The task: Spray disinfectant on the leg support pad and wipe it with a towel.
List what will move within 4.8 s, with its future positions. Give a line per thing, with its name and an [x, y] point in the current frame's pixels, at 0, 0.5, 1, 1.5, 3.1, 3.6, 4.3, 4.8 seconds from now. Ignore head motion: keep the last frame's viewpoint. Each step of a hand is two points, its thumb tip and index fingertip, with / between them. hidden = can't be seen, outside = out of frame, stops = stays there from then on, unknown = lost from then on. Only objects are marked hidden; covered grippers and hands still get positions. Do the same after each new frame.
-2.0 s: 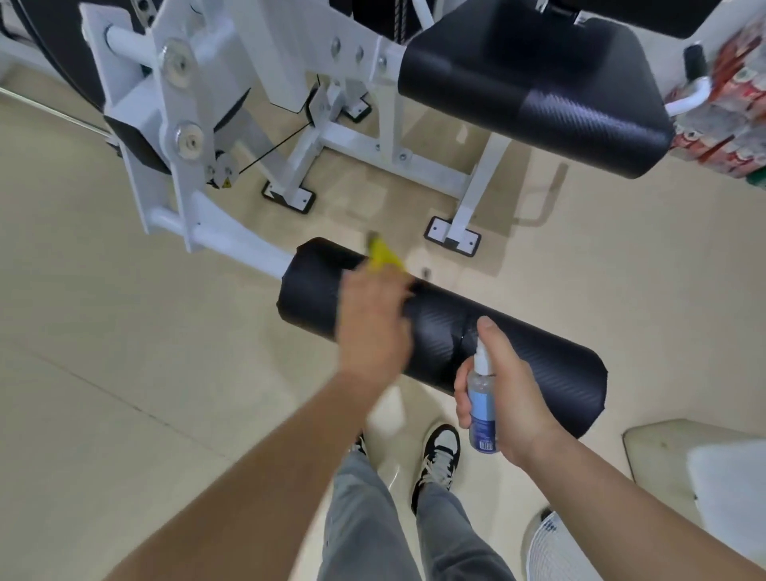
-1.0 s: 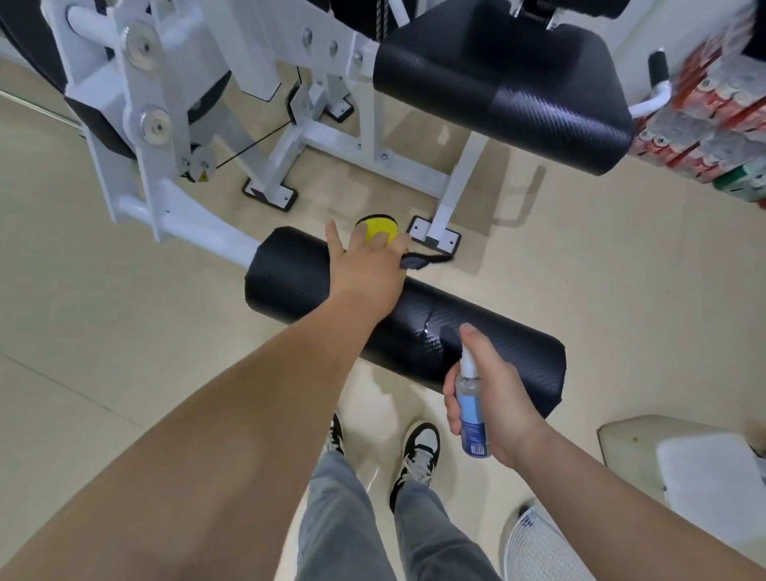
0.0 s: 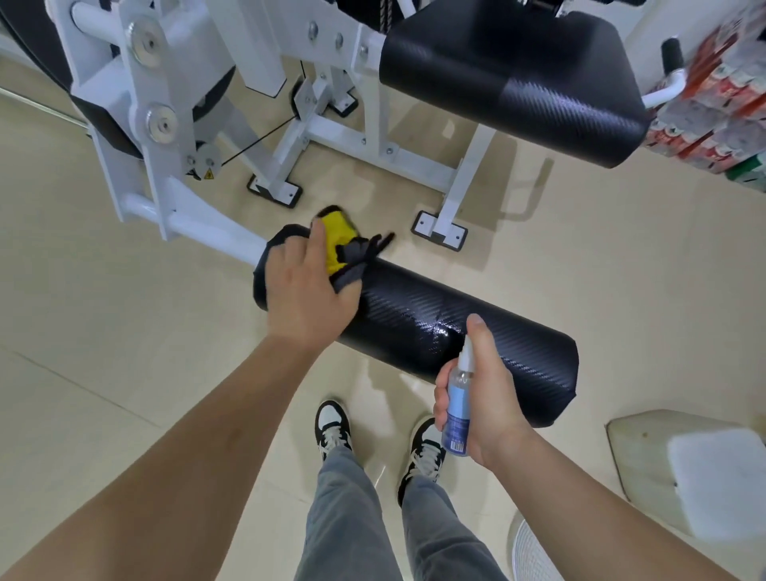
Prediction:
yellow and grey towel: [339, 243] [573, 347] [375, 310] [363, 310] [446, 388] [392, 303] [525, 359] [299, 259]
small spray bottle with blue label: [458, 405] [577, 447] [500, 414] [507, 429] [545, 420] [506, 410] [587, 449] [514, 403]
left hand: [345, 276]/[319, 238] [554, 386]/[578, 353] [388, 337]/[378, 305] [333, 345]/[358, 322] [387, 410]/[412, 409] [369, 368]/[399, 311] [501, 426]/[542, 403] [296, 321]/[306, 262]
right hand: [465, 321]/[451, 387] [592, 352]/[548, 427] [508, 326]/[480, 402] [500, 331]/[482, 417] [538, 311]/[519, 410] [495, 306]/[483, 401] [593, 358]/[558, 437] [523, 324]/[483, 366]

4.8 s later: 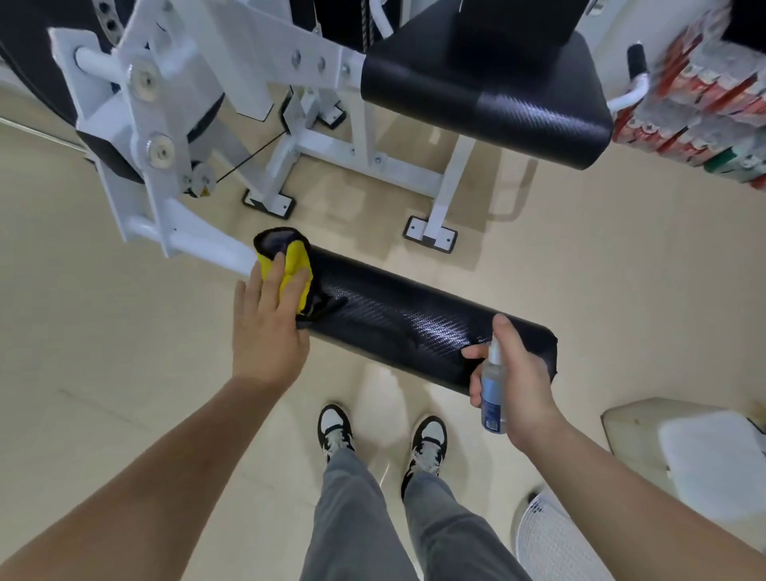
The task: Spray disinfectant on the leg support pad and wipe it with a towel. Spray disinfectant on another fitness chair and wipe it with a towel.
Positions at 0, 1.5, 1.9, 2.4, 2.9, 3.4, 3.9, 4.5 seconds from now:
yellow and grey towel: [291, 270] [407, 272] [440, 277] [461, 299] outside outside outside outside
small spray bottle with blue label: [493, 392] [544, 408] [575, 410] [552, 370] [40, 139] outside outside outside
left hand: [291, 328]/[298, 273] [439, 304]/[422, 299] [438, 288]/[429, 271] [468, 307]/[461, 314] outside outside outside outside
right hand: [497, 319]/[465, 360] [525, 347]/[533, 385] [575, 343]/[553, 393] [551, 276]/[525, 345] outside/[51, 135] outside outside outside

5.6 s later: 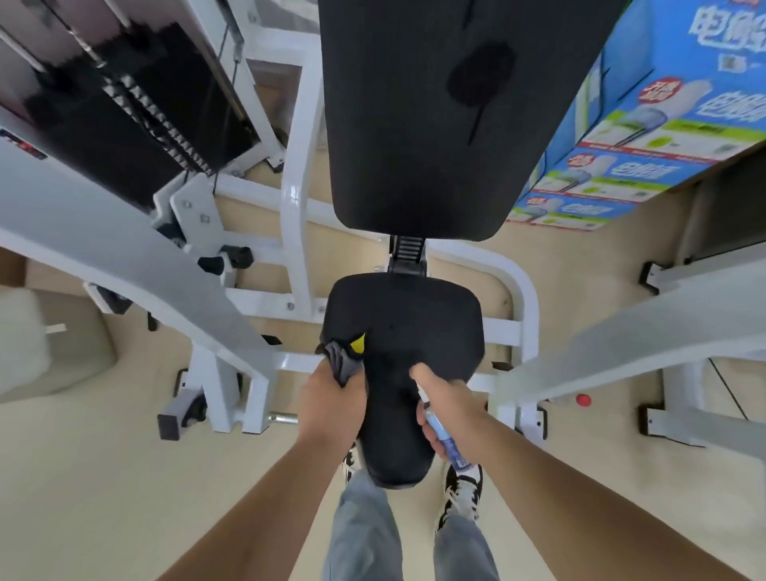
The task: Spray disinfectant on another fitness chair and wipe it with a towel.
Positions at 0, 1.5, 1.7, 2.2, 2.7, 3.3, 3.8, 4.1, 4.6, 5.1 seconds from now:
yellow and grey towel: [343, 356] [373, 288] [432, 292] [405, 393] [404, 353] [356, 300] [430, 367] [412, 469] [372, 188] [359, 41]
small spray bottle with blue label: [439, 429] [479, 378] [503, 383] [491, 405] [490, 407] [495, 399] [506, 403] [524, 420] [517, 62] outside
left hand: [354, 366]/[354, 381] [396, 307]/[386, 282] [472, 321]/[467, 298] [414, 445]/[422, 416] [423, 403]/[418, 381] [392, 310]/[377, 292] [471, 433]/[461, 425] [431, 411]/[420, 436] [359, 140]/[368, 165] outside
right hand: [413, 376]/[425, 415] [456, 316]/[463, 374] [481, 318]/[486, 375] [463, 341]/[475, 404] [460, 343]/[472, 404] [465, 338]/[480, 398] [478, 337]/[488, 400] [488, 331]/[504, 415] outside/[489, 38] outside

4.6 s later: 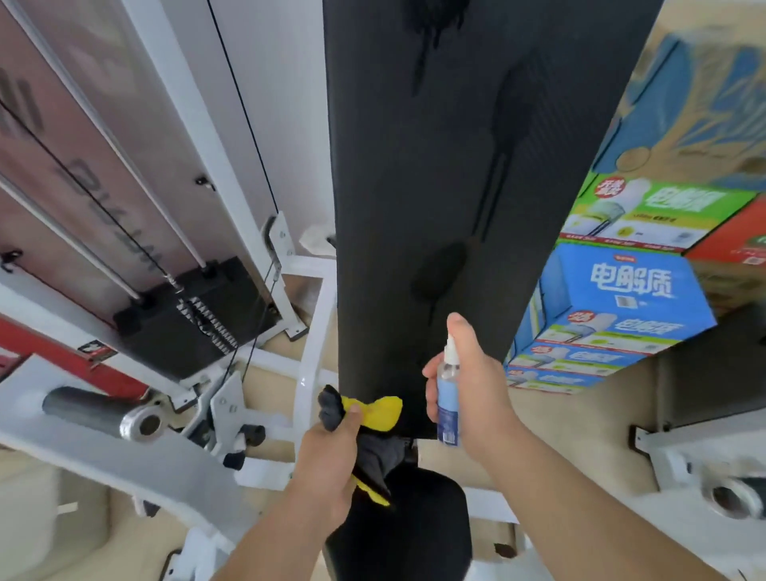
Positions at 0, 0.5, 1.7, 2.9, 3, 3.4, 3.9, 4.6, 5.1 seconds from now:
yellow and grey towel: [369, 441] [361, 377] [366, 286] outside [404, 77] [405, 13] [550, 54] outside outside
small spray bottle with blue label: [449, 395] [452, 340] [476, 187] outside outside outside outside outside [560, 161]
left hand: [361, 409]/[367, 420] [347, 340]/[357, 350] [334, 234]/[354, 250] [466, 36]/outside [446, 133]/[491, 46] [430, 74]/outside [584, 144]/[635, 87] outside outside
right hand: [449, 320]/[433, 379] [465, 272]/[445, 316] [506, 66]/[466, 159] outside outside outside outside outside [579, 36]/[539, 137]

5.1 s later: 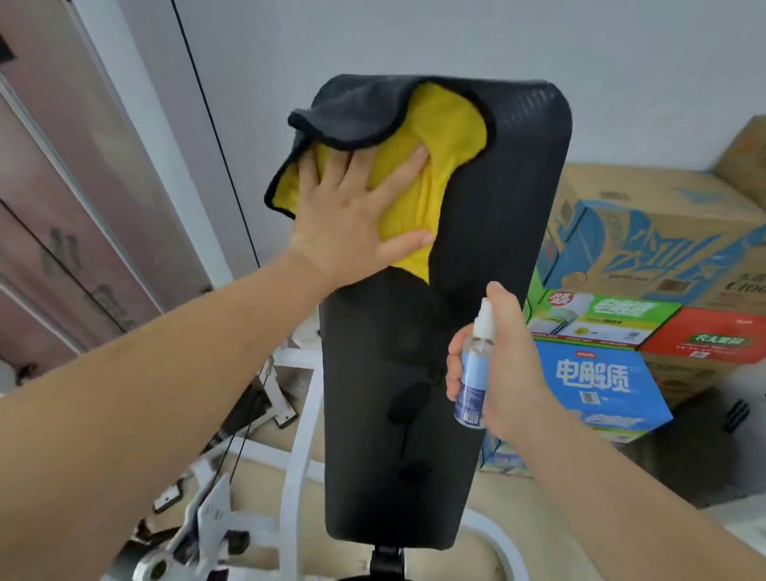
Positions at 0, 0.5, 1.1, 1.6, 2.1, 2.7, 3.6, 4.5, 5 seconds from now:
yellow and grey towel: [383, 168] [404, 377] [422, 490] [371, 328] [373, 345] [378, 497] [357, 528] [400, 518] [348, 521]
small spray bottle with blue label: [475, 369] [491, 447] [510, 509] [430, 486] [423, 490] [445, 520] outside outside outside
left hand: [418, 231]/[410, 155] [418, 417]/[431, 381] [388, 488]/[441, 503] [390, 370]/[391, 331] [379, 370]/[383, 336] [377, 527]/[417, 505] [352, 519]/[347, 519] [379, 522]/[421, 530] [369, 509]/[351, 514]
right hand: [480, 287]/[460, 353] [488, 364]/[475, 429] [508, 427]/[494, 493] [428, 413]/[417, 472] [423, 428]/[414, 475] [448, 453]/[434, 508] [463, 518]/[450, 578] [478, 544]/outside [479, 538]/outside

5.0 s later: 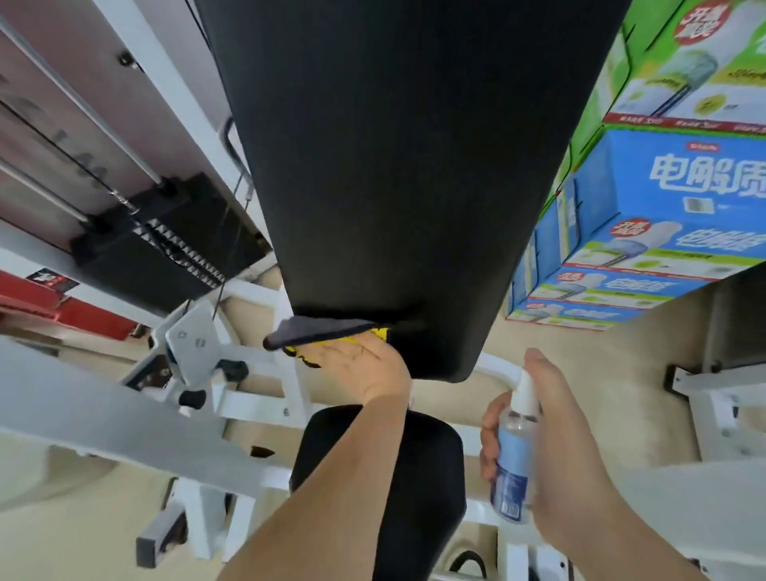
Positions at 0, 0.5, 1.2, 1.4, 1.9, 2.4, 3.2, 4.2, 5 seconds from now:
yellow and grey towel: [327, 337] [287, 267] [488, 358] [434, 380] [443, 215] hidden outside outside hidden
small spray bottle with blue label: [516, 453] [537, 483] [570, 487] [549, 498] hidden hidden outside hidden hidden
left hand: [354, 322]/[334, 332] [331, 249]/[288, 255] [441, 392]/[435, 382] [375, 381]/[397, 376] [465, 170]/[439, 197] unknown
right hand: [516, 354]/[495, 434] [538, 370]/[514, 461] [572, 378]/[548, 463] [550, 382]/[523, 470] unknown

